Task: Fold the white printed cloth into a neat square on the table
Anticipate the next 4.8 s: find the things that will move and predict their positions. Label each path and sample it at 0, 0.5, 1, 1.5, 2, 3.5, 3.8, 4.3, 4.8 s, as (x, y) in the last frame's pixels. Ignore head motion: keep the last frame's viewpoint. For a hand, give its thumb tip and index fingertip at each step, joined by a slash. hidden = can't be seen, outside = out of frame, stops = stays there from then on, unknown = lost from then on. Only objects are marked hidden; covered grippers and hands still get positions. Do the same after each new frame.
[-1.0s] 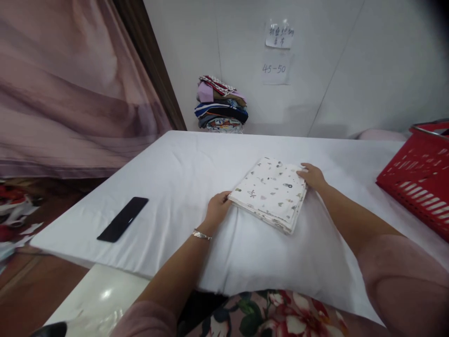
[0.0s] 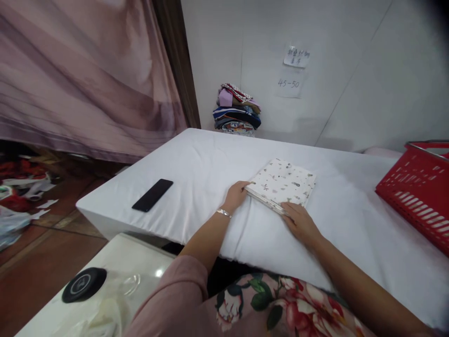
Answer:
left hand: (244, 191)/(252, 184) (245, 191)/(253, 182) (242, 190)/(251, 186) (270, 190)/(271, 181) (266, 189)/(267, 182) (266, 190)/(266, 182) unknown
right hand: (285, 215)/(279, 204) (285, 216)/(279, 205) (284, 216)/(277, 205) (285, 216)/(276, 204) (283, 186)/(284, 175) (310, 175)/(312, 177) (288, 170)/(290, 163) (270, 168)/(273, 162) (269, 167)/(271, 162)

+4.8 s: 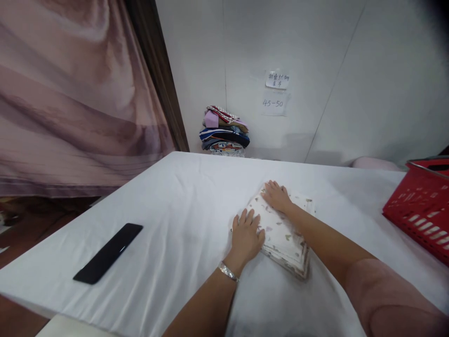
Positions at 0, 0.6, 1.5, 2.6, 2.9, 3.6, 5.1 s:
white printed cloth: (280, 227) (281, 225) (280, 212) (289, 217) (292, 216) stops
left hand: (262, 230)/(261, 216) (262, 230)/(261, 217) (264, 228)/(264, 222) (311, 249)/(307, 242) (310, 243)/(303, 240) (305, 242)/(305, 242) (308, 238)/(304, 246)
right hand: (262, 195)/(264, 187) (289, 197)/(295, 194) (273, 215)/(273, 202) (316, 242)/(319, 251) (315, 247)/(320, 255) stops

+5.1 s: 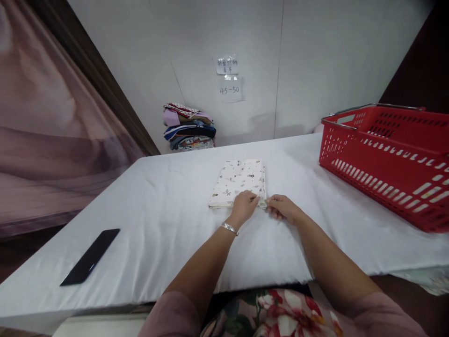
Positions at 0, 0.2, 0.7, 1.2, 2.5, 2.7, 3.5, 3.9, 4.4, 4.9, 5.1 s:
left hand: (258, 198)/(257, 205) (257, 197)/(258, 203) (257, 197)/(257, 202) (261, 202)/(260, 206) (257, 205)/(259, 200) (256, 201)/(257, 198) (256, 202)/(259, 201) (253, 197)/(255, 193) (251, 195)/(255, 193) (256, 202)/(259, 201) (258, 204)/(262, 202)
right hand: (264, 202)/(269, 206) (263, 204)/(267, 208) (263, 203)/(267, 205) (264, 203)/(268, 203) (262, 202)/(265, 198) (268, 197)/(271, 198) (261, 201)/(268, 202) (263, 199)/(263, 199) (258, 201)/(266, 202) (264, 201)/(265, 198) (263, 193)/(267, 191)

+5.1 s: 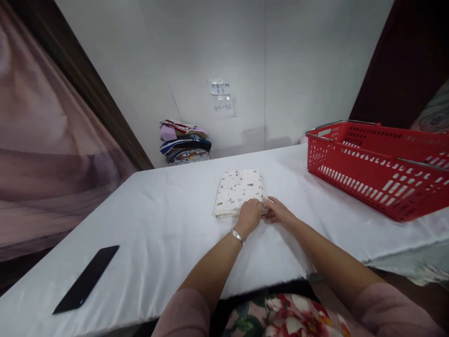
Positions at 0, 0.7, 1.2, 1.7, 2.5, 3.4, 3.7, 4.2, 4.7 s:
white printed cloth: (240, 192) (242, 193) (241, 193) (241, 195) (241, 200) (241, 202) (242, 203) (244, 202) (234, 218)
left hand: (259, 209)/(262, 207) (237, 216)/(239, 205) (219, 215)/(222, 206) (214, 217)/(221, 209) (242, 211)/(239, 200) (227, 196)/(221, 189) (227, 197)/(222, 190) (224, 190)/(220, 191) (205, 204)/(196, 202)
right hand: (263, 198)/(265, 197) (263, 205)/(267, 199) (263, 206)/(266, 200) (263, 208)/(266, 197) (263, 215)/(267, 204) (256, 189)/(260, 190) (259, 188)/(262, 190) (260, 188)/(261, 192) (241, 190)/(245, 193)

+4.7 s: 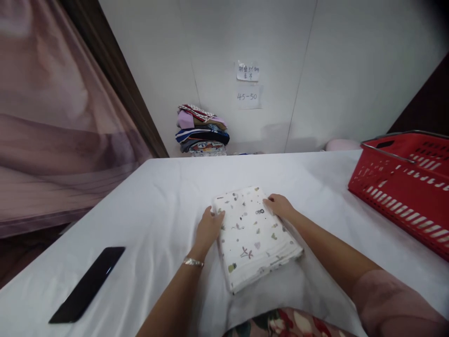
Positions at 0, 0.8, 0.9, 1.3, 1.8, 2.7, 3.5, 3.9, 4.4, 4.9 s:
white printed cloth: (253, 232) (256, 233) (256, 233) (257, 234) (256, 231) (257, 230) (269, 219) (273, 219) (274, 220) (270, 223)
left hand: (222, 212)/(212, 207) (225, 202)/(220, 196) (225, 202)/(220, 196) (239, 211)/(232, 200) (238, 211)/(232, 200) (222, 202)/(221, 201) (253, 223)/(247, 210) (252, 223)/(246, 210) (240, 223)/(238, 215) (232, 236)/(221, 222)
right hand: (265, 200)/(268, 205) (261, 193)/(263, 196) (261, 193)/(263, 197) (245, 203)/(246, 189) (254, 210)/(254, 196) (291, 239)/(291, 218) (272, 228)/(275, 216) (282, 209)/(287, 199) (293, 211)/(295, 201) (307, 245)/(316, 227)

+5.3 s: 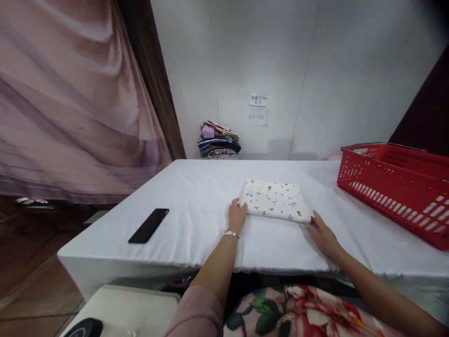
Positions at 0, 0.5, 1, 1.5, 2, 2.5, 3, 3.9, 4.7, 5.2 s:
white printed cloth: (275, 200) (274, 201) (274, 200) (275, 203) (273, 201) (275, 198) (273, 201) (276, 200) (272, 209) (271, 211)
left hand: (245, 204)/(238, 199) (247, 207)/(241, 199) (246, 211)/(241, 201) (246, 219)/(244, 206) (244, 210)/(239, 201) (243, 205)/(238, 201) (246, 208)/(238, 200) (247, 209)/(239, 200) (245, 227)/(240, 214) (259, 201)/(250, 195)
right hand: (307, 222)/(313, 210) (306, 223)/(311, 211) (306, 225)/(312, 213) (304, 230)/(313, 216) (304, 226)/(312, 213) (305, 220)/(312, 208) (306, 225)/(308, 212) (309, 224)/(311, 211) (311, 226)/(312, 214) (276, 201)/(277, 191)

